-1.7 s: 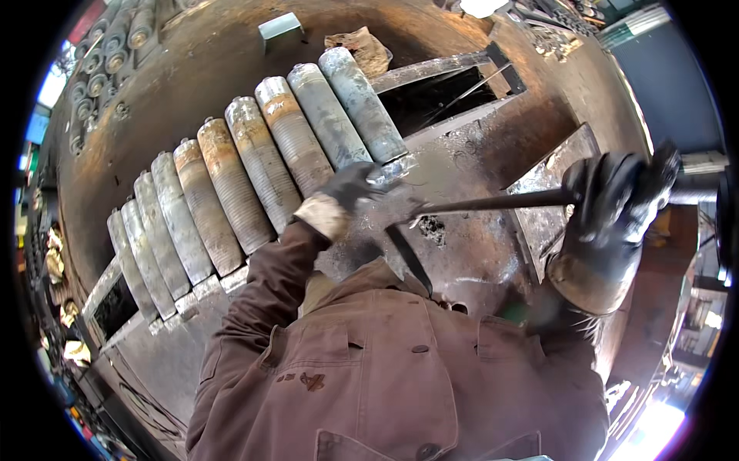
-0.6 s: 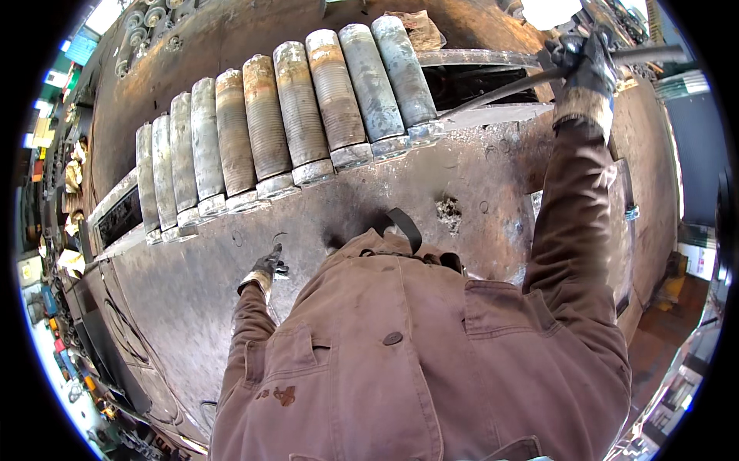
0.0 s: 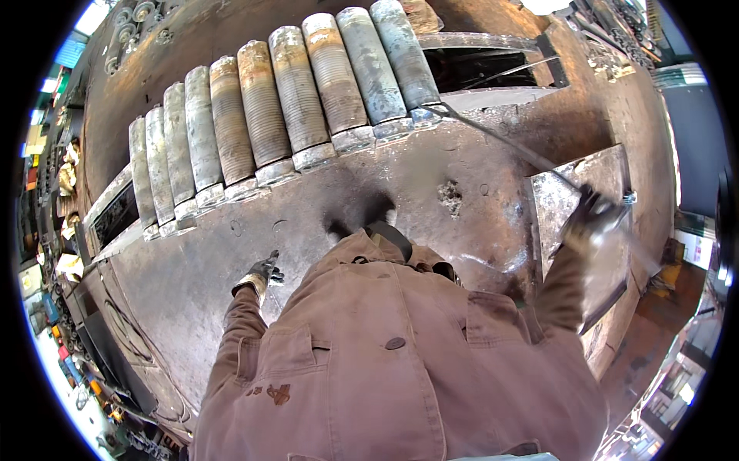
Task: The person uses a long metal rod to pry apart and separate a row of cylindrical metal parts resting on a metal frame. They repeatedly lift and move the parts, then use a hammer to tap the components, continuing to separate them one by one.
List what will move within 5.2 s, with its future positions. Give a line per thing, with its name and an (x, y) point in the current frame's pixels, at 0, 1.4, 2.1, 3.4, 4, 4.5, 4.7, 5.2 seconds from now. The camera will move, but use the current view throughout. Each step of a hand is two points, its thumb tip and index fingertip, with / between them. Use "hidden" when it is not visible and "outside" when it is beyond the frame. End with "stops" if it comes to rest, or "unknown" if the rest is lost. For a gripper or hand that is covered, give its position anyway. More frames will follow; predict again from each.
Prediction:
long metal pry bar: (557, 175) (563, 13) (554, 21) (526, 26) (512, 37) (480, 32) (516, 57) (524, 55)
square metal bearing block: (428, 115) (428, 115) (428, 115) (428, 115) (428, 115) (432, 130) (410, 153) (410, 153)
left hand: (274, 252)/(279, 263) (314, 245)/(324, 259) (314, 258)/(327, 274) (308, 254)/(318, 268) (304, 253)/(314, 266) (299, 280)/(308, 296) (275, 243)/(281, 254) (296, 228)/(299, 243)
right hand: (622, 205)/(618, 199) outside outside outside outside/(506, 22) outside/(482, 7) (521, 32)/(508, 46) (534, 19)/(519, 40)

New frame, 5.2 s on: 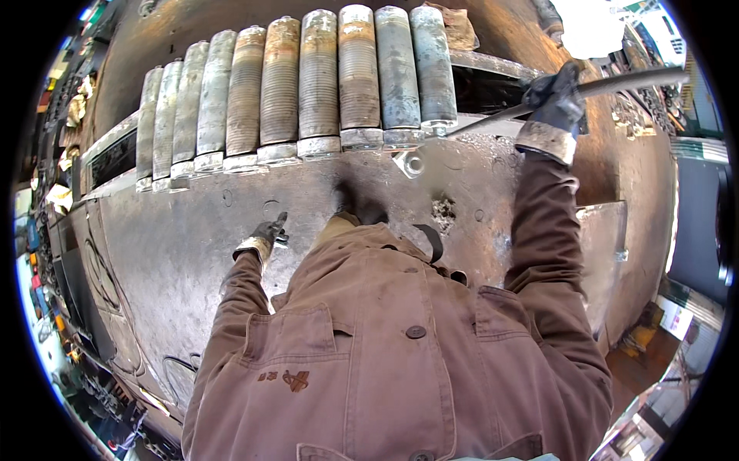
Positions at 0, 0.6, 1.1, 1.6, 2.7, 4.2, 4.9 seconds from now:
long metal pry bar: (552, 98) (537, 84) (499, 43) (470, 103) (458, 102) (450, 62) (477, 75)
square metal bearing block: (403, 137) (403, 137) (403, 137) (376, 172) (377, 185) stops
left hand: (284, 214)/(284, 229) (272, 263)/(279, 279) (239, 238)/(246, 250) (242, 229)/(246, 238) (223, 205)/(230, 219) (243, 225)/(247, 236) (243, 228)/(252, 236)
right hand: (573, 65)/(551, 82) (558, 46)/(531, 69) outside (470, 73)/(460, 96) (528, 58)/(486, 93) (524, 20)/(519, 35) outside

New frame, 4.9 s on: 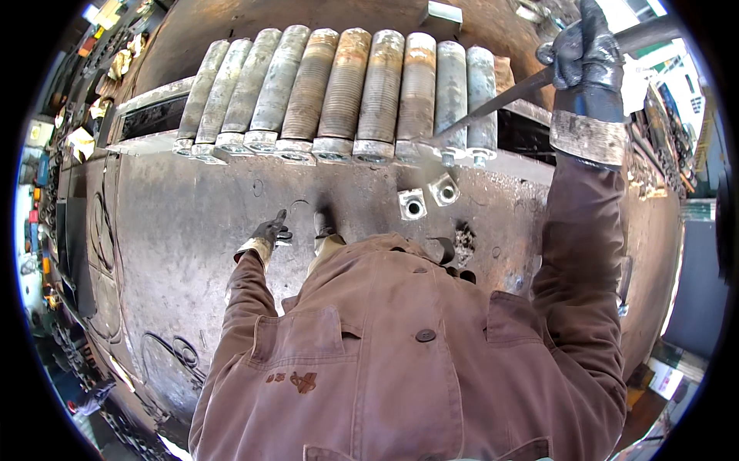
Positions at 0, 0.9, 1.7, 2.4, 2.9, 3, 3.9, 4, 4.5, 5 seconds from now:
long metal pry bar: (548, 75) (350, 14) (424, 47) (398, 50) (360, 55) (335, 46) (373, 26) (381, 44) (369, 28) (376, 92)
square metal bearing block: (373, 151) (373, 151) (373, 151) (356, 195) (356, 202) stops
left hand: (281, 211)/(284, 225) (243, 202)/(250, 222) (242, 258)/(254, 264) (251, 329)/(263, 342) (205, 210)/(213, 218) (206, 178)/(214, 184) (222, 214)/(224, 222) (213, 203)/(221, 208) (215, 257)/(225, 274) (219, 273)/(227, 292)
right hand: (591, 9)/(572, 24) outside outside/(431, 20) outside (378, 7)/(370, 32) outside outside outside outside (457, 53)/(433, 52)

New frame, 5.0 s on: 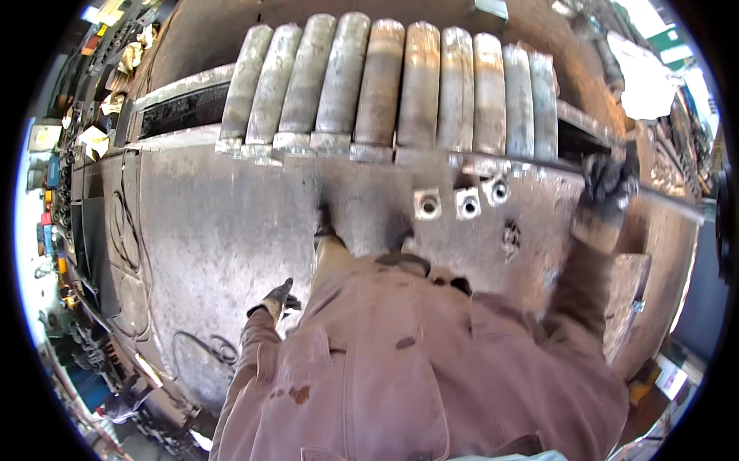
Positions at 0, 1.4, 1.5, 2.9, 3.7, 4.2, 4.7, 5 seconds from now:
long metal pry bar: (566, 169) (472, 49) (478, 64) (533, 89) (508, 93) (549, 112) (553, 190) (471, 71)
left hand: (289, 277)/(295, 296) (244, 247)/(250, 266) (245, 247)/(250, 266) (262, 215)/(267, 230) (258, 231)/(262, 245) (257, 237)/(259, 253) (258, 234)/(261, 242) (252, 224)/(255, 237)
right hand: (640, 179)/(622, 163) outside (542, 16)/(522, 10) (602, 56)/(587, 56) (536, 47)/(521, 78) (598, 77)/(591, 90) (593, 177)/(577, 179) (505, 14)/(496, 23)

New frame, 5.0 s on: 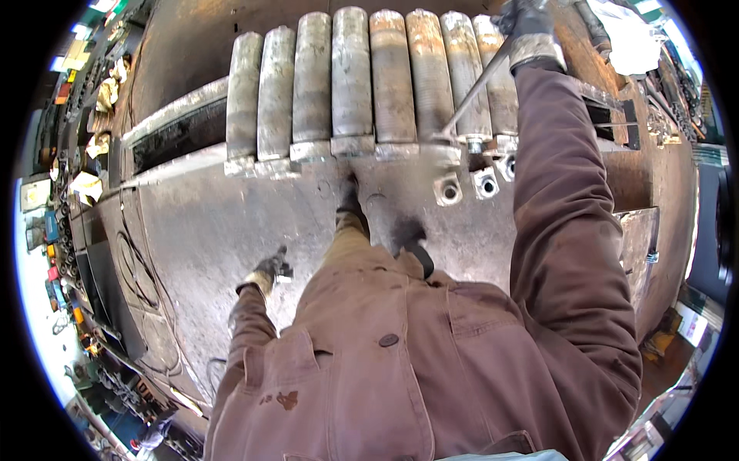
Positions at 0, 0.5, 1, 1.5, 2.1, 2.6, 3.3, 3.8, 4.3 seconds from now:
long metal pry bar: (497, 60) (489, 48) (517, 154) (571, 189) (492, 168) (451, 46) (444, 123) (470, 50) (473, 88)
square metal bearing block: (440, 153) (437, 155) (410, 179) stops
left hand: (282, 248)/(288, 260) (264, 199)/(265, 210) (274, 232)/(276, 243) (269, 263)/(276, 275) (231, 245)/(238, 260) (226, 203)/(228, 216) (226, 212)/(229, 227) (218, 234)/(224, 248) (231, 221)/(235, 232)
right hand: (523, 1)/(515, 10) outside/(513, 0) (525, 125)/(517, 144) (689, 150)/(654, 124) (569, 140)/(529, 165) outside (518, 60)/(482, 120) outside (496, 39)/(479, 57)

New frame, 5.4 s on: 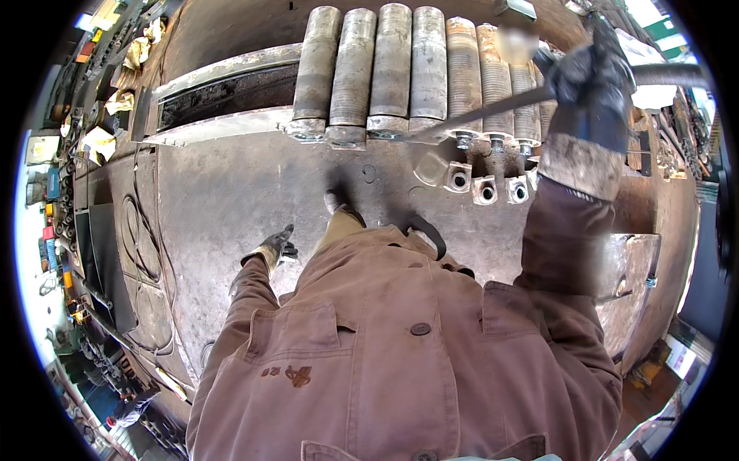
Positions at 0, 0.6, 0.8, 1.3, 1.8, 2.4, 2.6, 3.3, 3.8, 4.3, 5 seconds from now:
long metal pry bar: (548, 92) (373, 34) (396, 45) (234, 41) (262, 27) (225, 45) (226, 49) (274, 38) (342, 34) (418, 230) (456, 152)
left hand: (286, 229)/(291, 248) (229, 206)/(235, 222) (227, 193)/(230, 208) (226, 183)/(231, 197) (215, 219)/(223, 235) (215, 207)/(223, 222) (212, 212)/(220, 229) (212, 210)/(221, 226) (216, 211)/(222, 225) (211, 221)/(214, 237) (387, 127)/(395, 119)
right hand: (594, 38)/(566, 50) outside/(376, 2) outside/(421, 12) unknown

